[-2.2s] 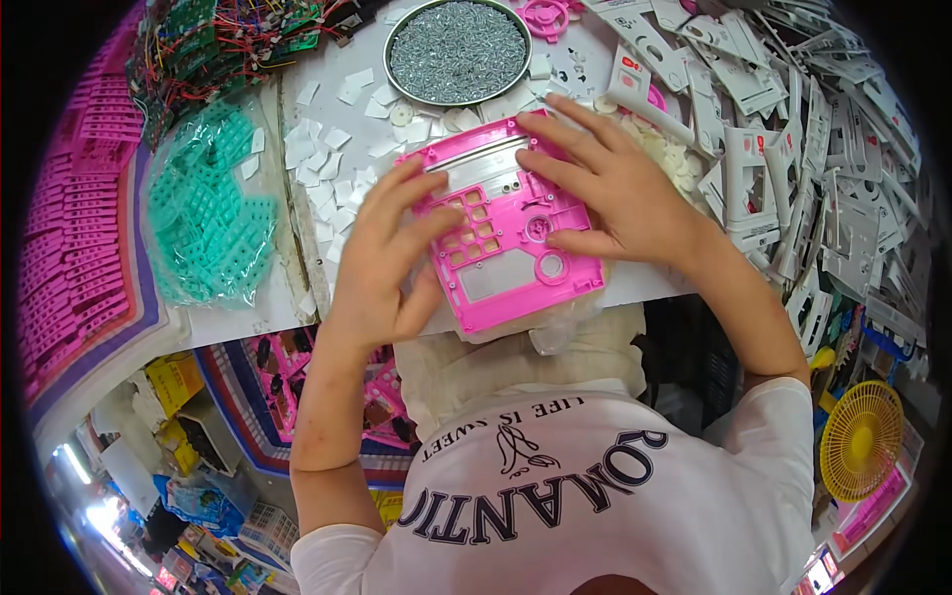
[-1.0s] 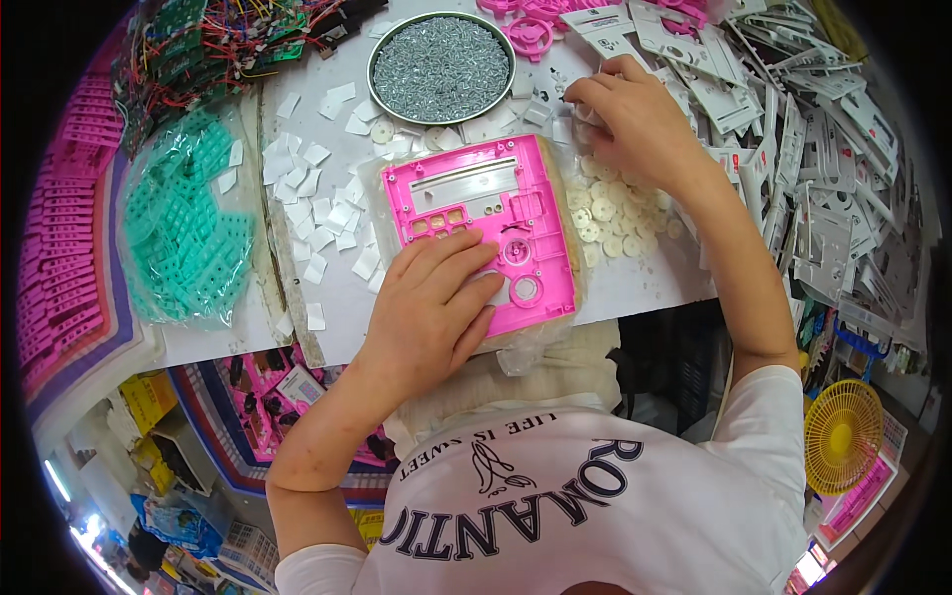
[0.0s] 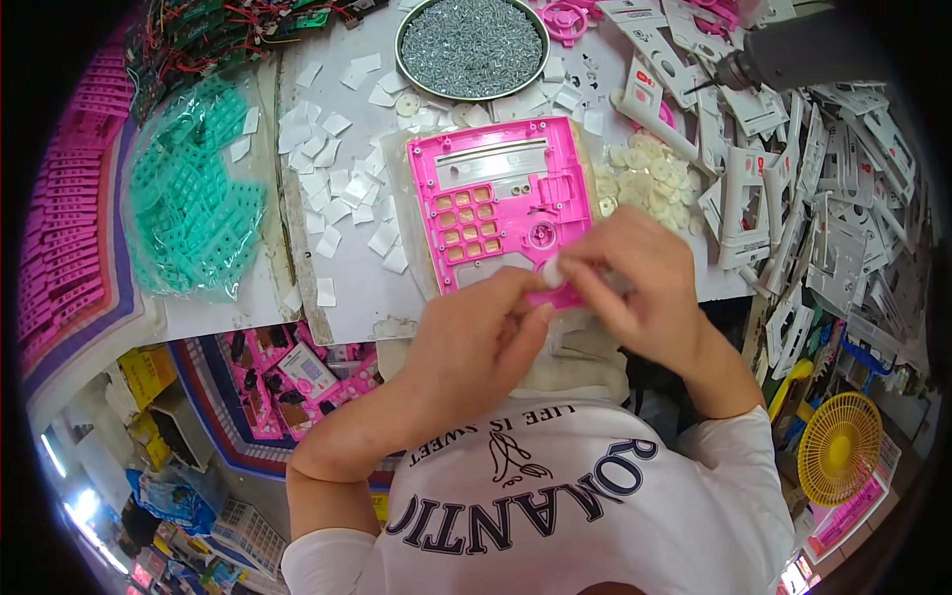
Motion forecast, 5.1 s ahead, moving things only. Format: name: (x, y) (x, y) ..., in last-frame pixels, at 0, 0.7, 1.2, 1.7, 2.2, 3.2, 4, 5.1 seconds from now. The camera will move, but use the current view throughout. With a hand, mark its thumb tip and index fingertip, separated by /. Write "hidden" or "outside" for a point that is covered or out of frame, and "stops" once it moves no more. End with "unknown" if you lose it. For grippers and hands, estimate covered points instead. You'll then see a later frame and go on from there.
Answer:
small white plastic disc: (555, 272) (540, 237) stops
gray electric screwdriver: (811, 52) (811, 52) (811, 52) (811, 52) (823, 118) (805, 300) (750, 251) (825, 58)
left hand: (539, 314)/(538, 295) (483, 70)/(467, 66) (472, 27)/(461, 20) (471, 30)/(460, 33) (508, 38)/(489, 40) (540, 289)/(535, 248) (524, 300)/(540, 258) (153, 38)/(148, 46)
right hand: (570, 271)/(573, 257) (556, 232)/(560, 220) (560, 243)/(555, 230) (580, 272)/(555, 235) unknown

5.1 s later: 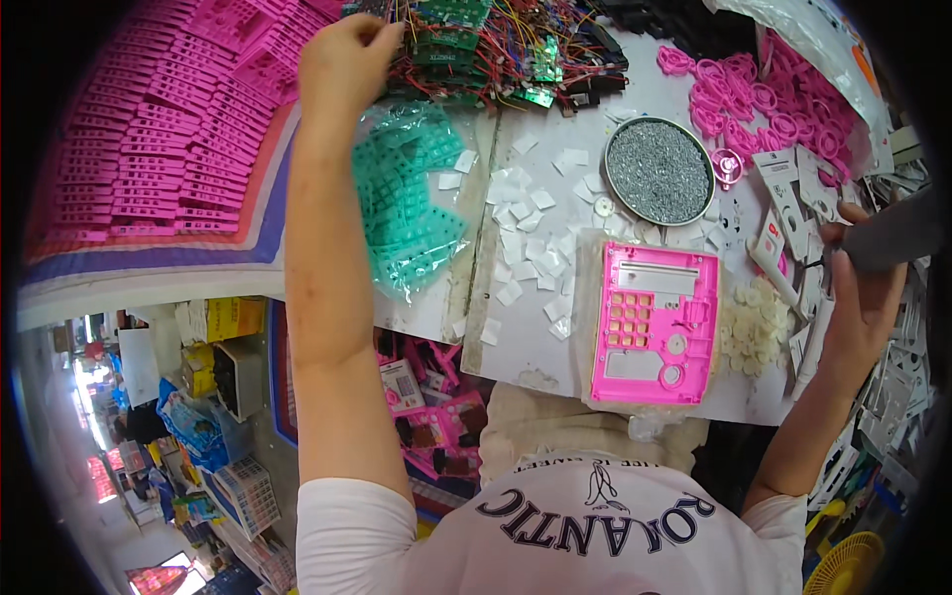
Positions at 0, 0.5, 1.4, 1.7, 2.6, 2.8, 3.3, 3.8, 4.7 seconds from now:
gray electric screwdriver: (897, 234) (889, 250) (880, 176) (873, 150) stops
brown and green wired circuit board: hidden hidden hidden hidden hidden hidden outside (671, 218) (619, 287)
left hand: (396, 36)/(383, 40) (439, 157)/(432, 135) (564, 323)/(562, 275) (544, 314)/(545, 274) (450, 57)/(439, 53) outside/(323, 10) outside (629, 313)/(674, 301) (577, 294)/(573, 289)
right hand: (838, 258)/(874, 204) (823, 273)/(864, 221) (636, 307)/(633, 290) (639, 302)/(637, 281) (600, 407)/(615, 317) (625, 397)/(626, 334) (642, 391)/(639, 363) (685, 257)/(643, 211) (638, 309)/(603, 311)

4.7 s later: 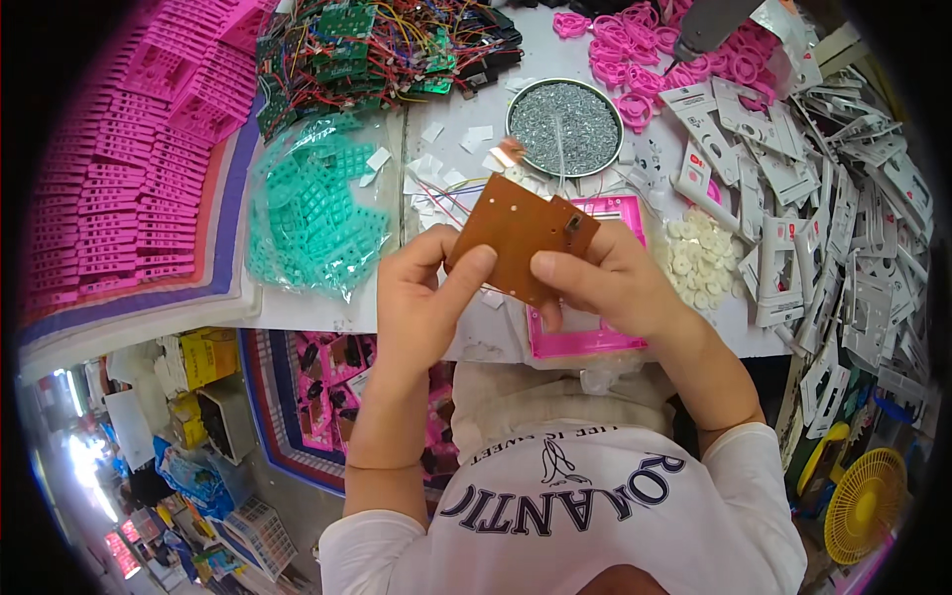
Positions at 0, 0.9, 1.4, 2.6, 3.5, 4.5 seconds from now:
brown and green wired circuit board: (521, 239) (558, 198) (523, 231) (512, 273) (528, 323) (570, 274)
white adhesive backing square: (501, 158) hidden hidden hidden hidden (590, 361)
left hand: (483, 256)/(482, 253) (473, 265)/(487, 230) (494, 317)/(496, 290) (489, 304)/(506, 282) (489, 334)/(509, 314) (563, 396)/(583, 357)
right hand: (536, 253)/(509, 266) (591, 188)/(551, 209) (539, 245)/(511, 267) (559, 257)/(550, 287) (681, 388)/(686, 325) (569, 269)/(557, 236)

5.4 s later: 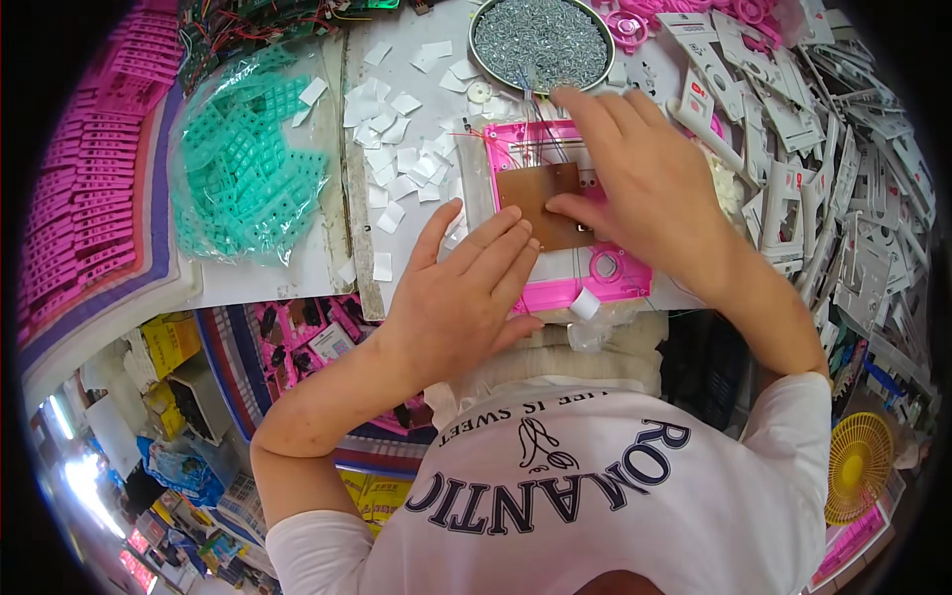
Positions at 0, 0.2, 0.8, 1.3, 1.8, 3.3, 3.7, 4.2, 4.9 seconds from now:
gray electric screwdriver: (832, 51) (832, 51) (832, 51) (811, 31) (847, 246) (764, 169) (829, 215) (787, 232) (821, 271)
left hand: (531, 321)/(530, 249) (527, 318)/(534, 244) (531, 44)/(516, 40) (541, 34)/(519, 35) (575, 237)/(578, 229) (538, 243)/(540, 237) (544, 242)/(544, 237) (509, 232)/(500, 234) (537, 267)/(530, 259)
right hand: (572, 200)/(568, 139) (572, 279)/(557, 215) (572, 287)/(549, 225) unknown

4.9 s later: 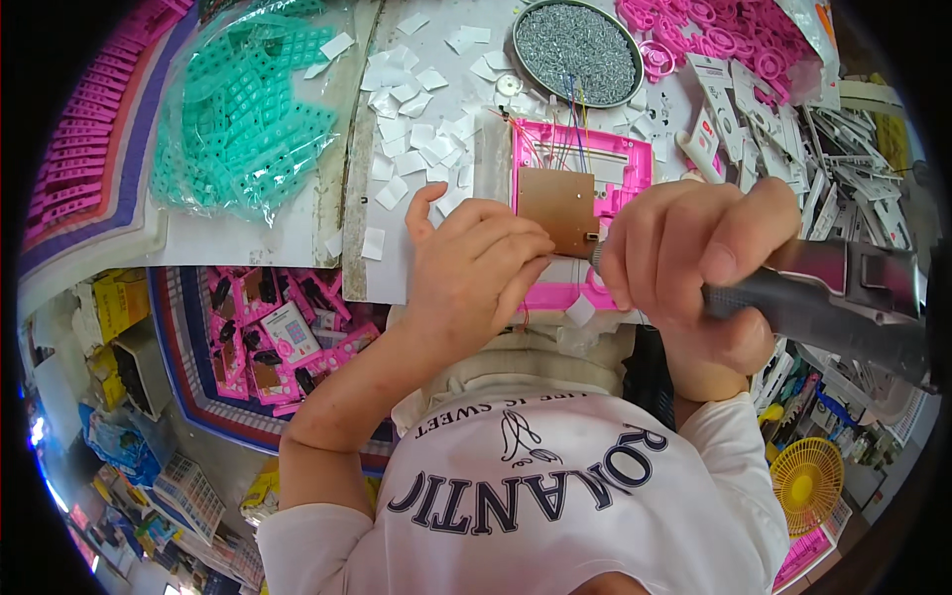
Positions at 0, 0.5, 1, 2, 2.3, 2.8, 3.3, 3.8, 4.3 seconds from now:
gray electric screwdriver: (811, 300) (774, 204) (733, 177) hidden hidden (817, 126) stops
white adhesive backing square: (580, 311) (580, 311) (580, 311) (561, 254) (561, 258) (558, 264) stops
left hand: (537, 266)/(536, 257) (544, 279)/(530, 250) (547, 299)/(534, 250) (533, 256)/(535, 246) (541, 264)/(541, 256) (542, 272)/(547, 259) stops
right hand: (720, 362)/(691, 249) (649, 206)/(637, 148) (522, 189)/(552, 158) (572, 260)/(572, 245) (575, 259)/(572, 245) (576, 264)/(581, 256) (578, 266)/(584, 259) stops

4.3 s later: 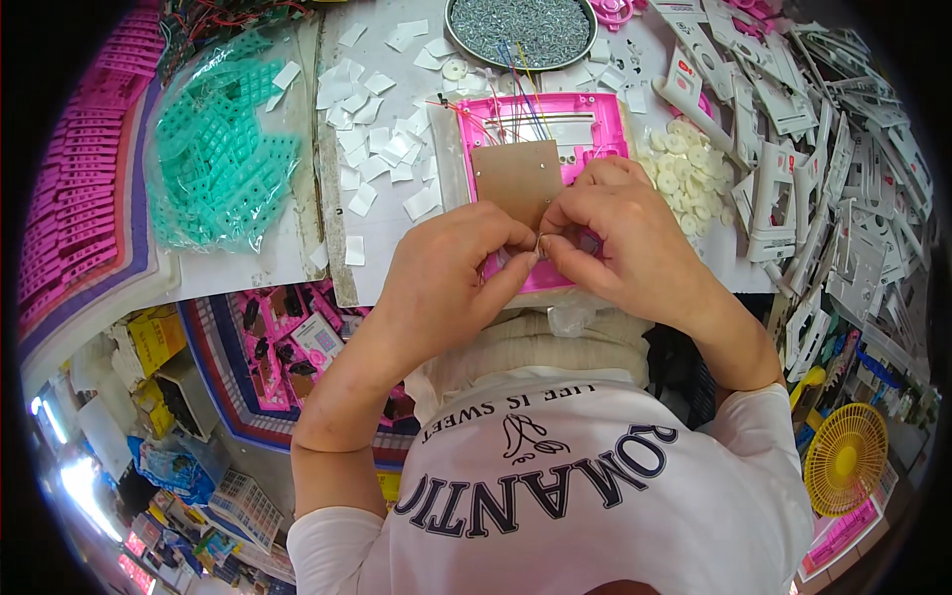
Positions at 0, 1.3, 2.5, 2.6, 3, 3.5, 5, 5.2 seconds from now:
white adhesive backing square: (537, 244) (535, 241) (541, 247) (539, 246) (535, 252) (519, 256) (521, 239) (503, 217)
left hand: (519, 256)/(520, 245) (516, 254)/(518, 250) (534, 269)/(526, 259) (532, 270)/(525, 258) (525, 270)/(520, 258) (509, 265)/(512, 254) (496, 244)/(509, 241) (471, 214)/(473, 202)
right hand: (555, 243)/(563, 238) (556, 252)/(558, 232) (557, 273)/(555, 248) (555, 275)/(553, 248) (554, 274)/(551, 251) (557, 278)/(548, 262) (542, 277)/(536, 260) (549, 278)/(532, 260)

